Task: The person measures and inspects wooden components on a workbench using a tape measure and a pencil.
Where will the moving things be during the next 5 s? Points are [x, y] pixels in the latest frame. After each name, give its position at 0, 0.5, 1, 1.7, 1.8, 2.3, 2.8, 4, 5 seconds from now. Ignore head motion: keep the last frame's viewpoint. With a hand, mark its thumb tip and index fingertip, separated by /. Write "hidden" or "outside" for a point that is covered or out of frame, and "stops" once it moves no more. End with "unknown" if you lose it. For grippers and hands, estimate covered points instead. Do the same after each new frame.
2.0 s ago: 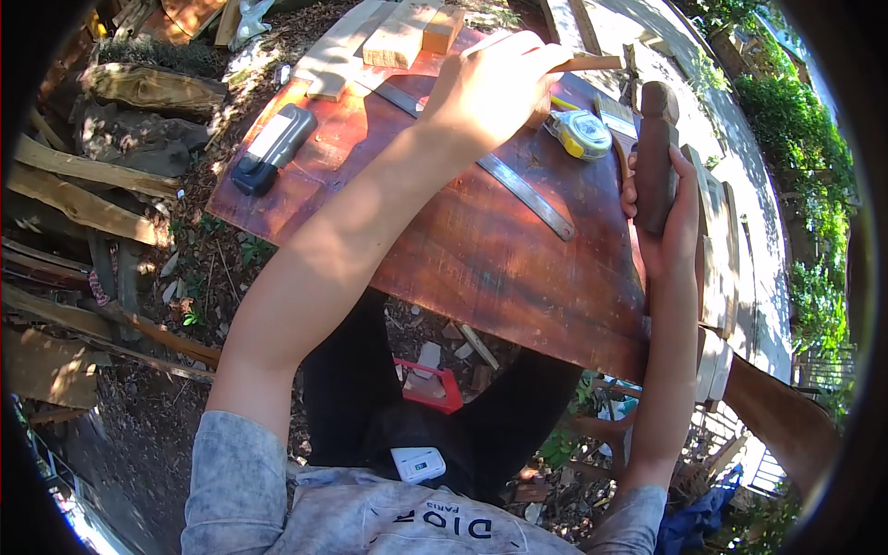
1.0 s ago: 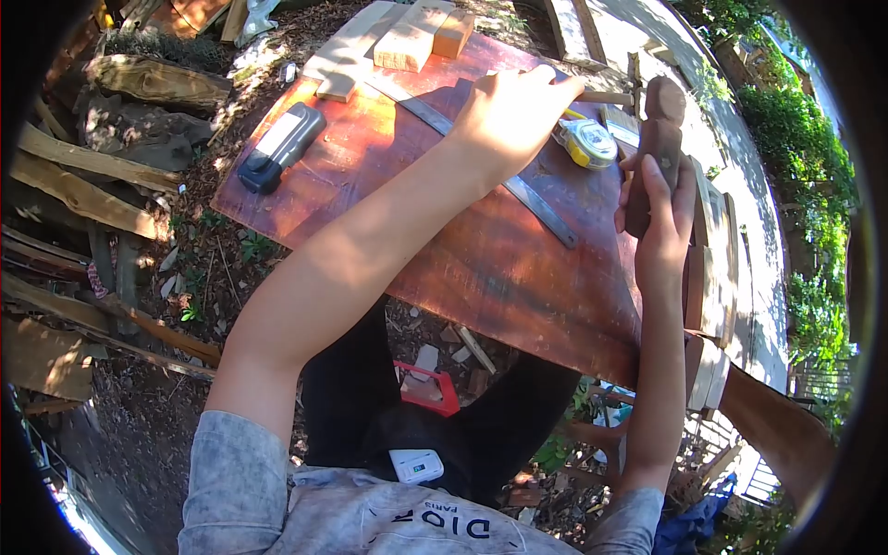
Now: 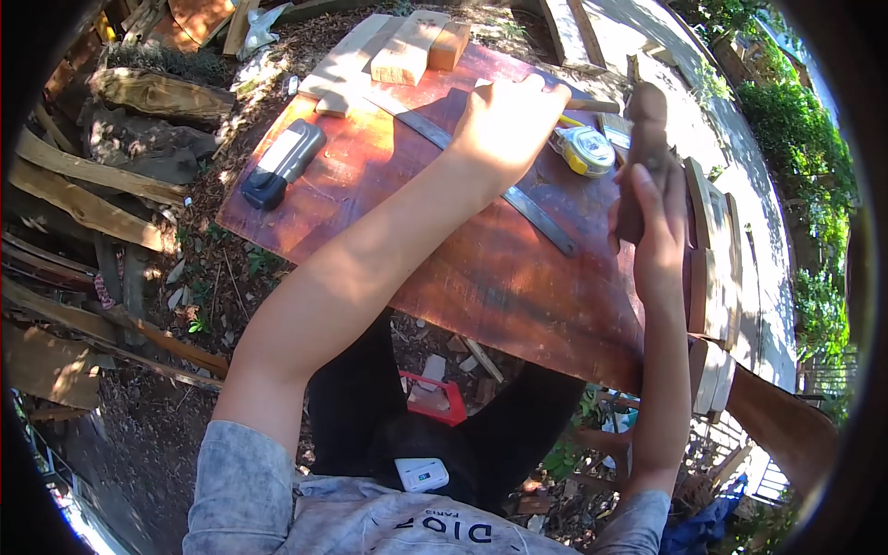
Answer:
dark wooden mallet club: [645, 155] [676, 154] [625, 156] [627, 154] [624, 153] [619, 155] [673, 156] [662, 149] [631, 154]
wooden-handled chisel: [583, 104] [572, 99] [564, 96] [565, 95] [564, 96] [586, 106] [583, 101] [567, 94] [590, 114]
left hand: [548, 111]/[557, 90] [542, 103]/[546, 90] [535, 100]/[540, 86] [534, 101]/[538, 90] [533, 100]/[538, 85] [558, 121]/[571, 92] [546, 111]/[558, 91] [545, 101]/[551, 88] [576, 120]/[567, 104]
right hand: [643, 172]/[643, 147] [667, 168]/[659, 149] [628, 173]/[622, 160] [627, 171]/[627, 149] [631, 172]/[630, 148] [621, 173]/[624, 150] [663, 169]/[663, 154] [646, 172]/[645, 148] [638, 171]/[632, 149]

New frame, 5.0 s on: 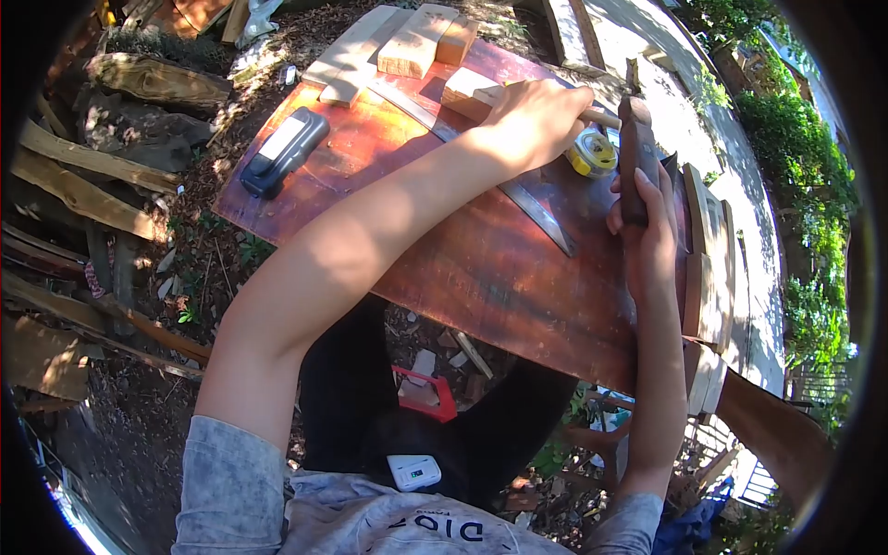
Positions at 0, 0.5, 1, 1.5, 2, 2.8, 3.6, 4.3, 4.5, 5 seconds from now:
dark wooden mallet club: [635, 158] [628, 155] [643, 152] [665, 141] [627, 146] [664, 139] [665, 154] [622, 141] [662, 140] [610, 140]
wooden-handled chisel: [597, 117] [581, 66] [586, 88] [589, 83] [587, 90] [582, 89] [582, 89] [573, 86] [570, 88] [564, 86]
left hand: [582, 122]/[574, 105] [589, 72]/[567, 73] [584, 93]/[571, 89] [574, 95]/[558, 90] [571, 98]/[558, 92] [566, 97]/[552, 93] [566, 97]/[552, 94] [559, 93]/[546, 87] [553, 95]/[541, 90] [551, 93]/[540, 89]
right hand: [642, 176]/[636, 154] [629, 175]/[635, 150] [640, 180]/[648, 148] [652, 173]/[669, 139] [622, 177]/[621, 158] [661, 174]/[650, 163] [641, 159]/[635, 161] [604, 165]/[595, 160] [638, 158]/[624, 151] [601, 171]/[594, 169]

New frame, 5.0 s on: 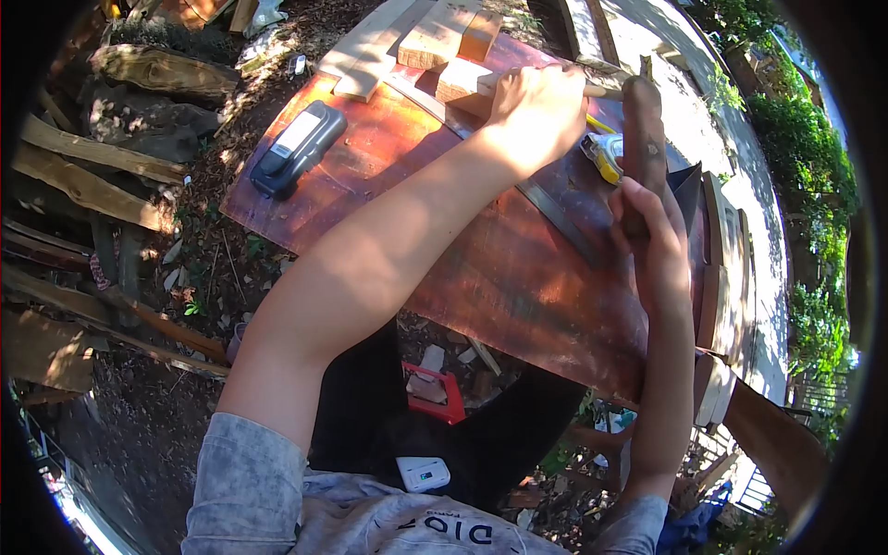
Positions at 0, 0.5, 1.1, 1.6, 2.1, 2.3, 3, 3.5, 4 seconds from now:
dark wooden mallet club: [644, 153] [668, 151] [641, 154] [665, 154] [649, 149] [661, 154] [659, 154] [661, 162] [689, 171]
wooden-handled chisel: [595, 90] [594, 87] [586, 83] [588, 87] [581, 86] [588, 89] [606, 98] [534, 107] [667, 135]
thick wooden block with mortise: [469, 87] [469, 87] [469, 87] [469, 87] [469, 87] [469, 87] [469, 87] [511, 121] [509, 99]
left hand: [582, 96]/[570, 91] [579, 93]/[566, 86] [574, 92]/[562, 84] [570, 91]/[556, 86] [568, 93]/[558, 81] [572, 94]/[561, 81] [573, 99]/[574, 81] [513, 125]/[534, 101] [633, 143]/[646, 123]
right hand: [634, 185]/[626, 181] [655, 178]/[643, 170] [634, 180]/[624, 177] [644, 176]/[631, 173] [642, 176]/[623, 169] [656, 173]/[629, 169] [654, 173]/[629, 166] [648, 176]/[637, 173] [687, 174]/[668, 174]

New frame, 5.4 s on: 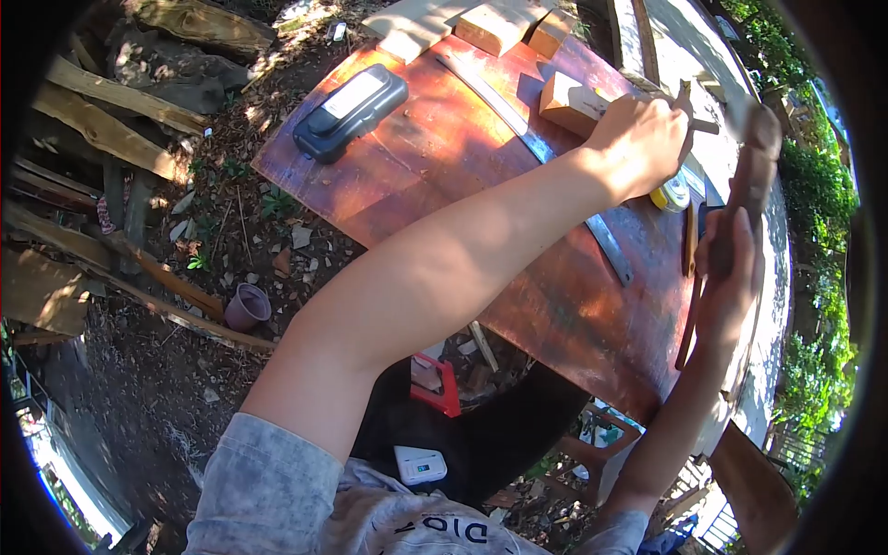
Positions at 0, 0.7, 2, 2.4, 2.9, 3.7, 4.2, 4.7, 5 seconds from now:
dark wooden mallet club: [746, 191] [757, 214] [721, 181] [691, 168] [731, 204] [734, 217] [728, 212] [726, 206] [723, 206]
wooden-handled chisel: [701, 126] [694, 121] [676, 109] [662, 115] [676, 74] [639, 96] [611, 74] [619, 80] [625, 90]
thick wooden block with mortise: [574, 105] [574, 105] [574, 105] [574, 105] [574, 105] [582, 146] [574, 138] [596, 142] [608, 146]
left hand: [673, 138]/[666, 127] [682, 134]/[665, 119] [663, 119]/[645, 108] [646, 130]/[635, 118] [698, 83]/[674, 93] [648, 130]/[625, 86] [603, 84]/[588, 59] [625, 107]/[599, 63] [638, 132]/[614, 81]
right hand: [743, 215]/[727, 206] [740, 211]/[712, 197] [725, 195]/[693, 187] [697, 194]/[669, 187] [735, 217]/[704, 204] [739, 223]/[712, 227] [734, 218]/[705, 219] [730, 216]/[699, 218] [726, 215]/[699, 224]

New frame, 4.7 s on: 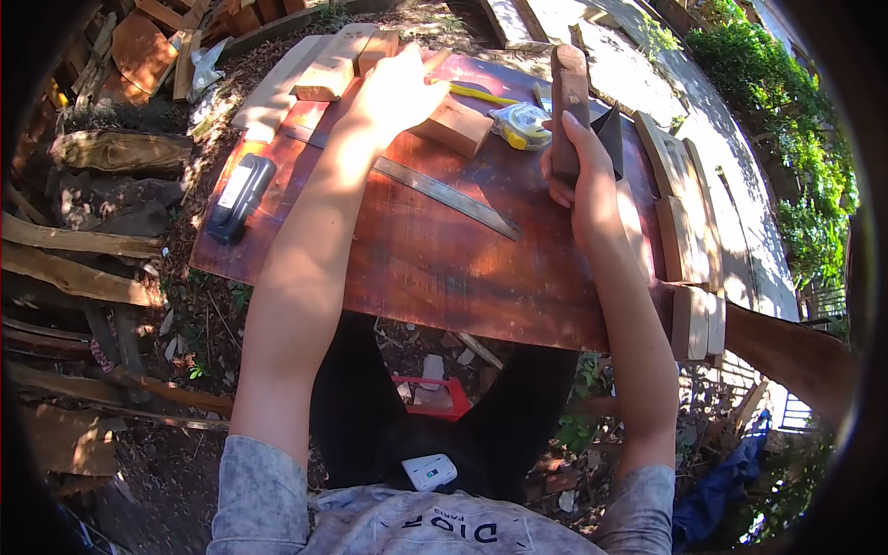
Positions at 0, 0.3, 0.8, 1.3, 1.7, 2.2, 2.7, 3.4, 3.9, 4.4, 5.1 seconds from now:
dark wooden mallet club: [569, 108] [565, 110] [561, 109] [569, 103] [588, 101] [535, 109] [582, 102] [569, 95] [530, 100] [518, 111] [556, 97]
wooden-handled chisel: [434, 62] [441, 68] [464, 55] [496, 79] [507, 82] [499, 71] [494, 63] [493, 64] [493, 69] [491, 68] [483, 68]
thick wooden block with mortise: [450, 123] [458, 122] [405, 98] stops
left hand: [447, 81]/[415, 58] [466, 96]/[434, 66] [472, 71]/[451, 63] [497, 86]/[484, 74] [491, 90]/[485, 79] [491, 78]/[474, 69] [486, 72]/[471, 64] [474, 75]/[470, 64] [476, 78]/[470, 68] [468, 78]/[463, 64] [454, 75]/[449, 68]
right hand: [574, 114]/[551, 135] [570, 115]/[552, 140] [564, 117]/[549, 140] [568, 116]/[551, 127] [573, 121]/[564, 123] [537, 132]/[535, 129] [539, 121]/[540, 129] [555, 114]/[541, 111] [528, 124]/[519, 122] [524, 126]/[511, 132] [548, 112]/[526, 114]

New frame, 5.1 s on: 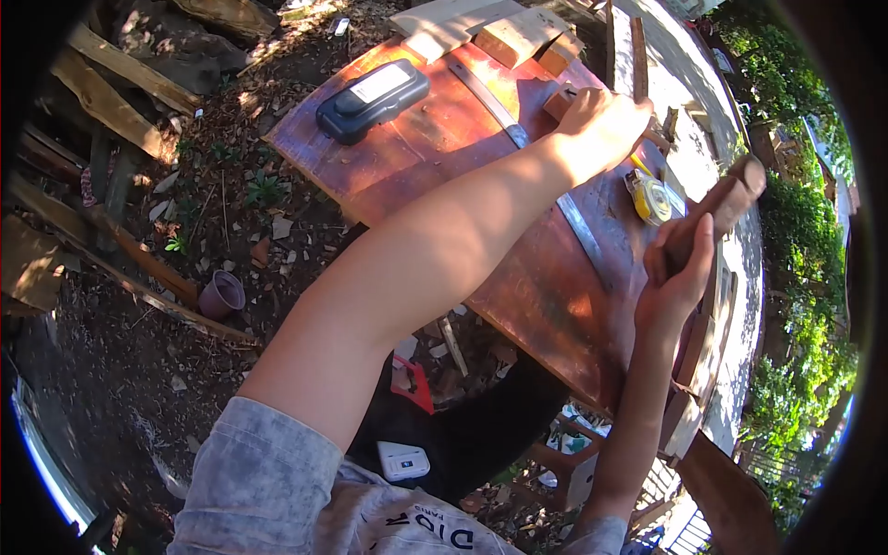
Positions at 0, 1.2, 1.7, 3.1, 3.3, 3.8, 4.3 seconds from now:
dark wooden mallet club: [712, 214] [681, 201] [694, 213] [669, 200] [703, 218] [728, 224] [708, 202]
wooden-handled chisel: [656, 139] [654, 119] [662, 129] [663, 137] [666, 138] [663, 135] [660, 134]
left hand: [631, 127]/[628, 117] [648, 109]/[634, 101] [653, 137]/[648, 113] [647, 137]/[646, 118] stops
right hand: [702, 221]/[680, 206] [675, 213]/[654, 202] [685, 223]/[669, 213] [666, 208]/[647, 204] [685, 209]/[664, 199] [713, 211]/[687, 197] [707, 213]/[677, 196]

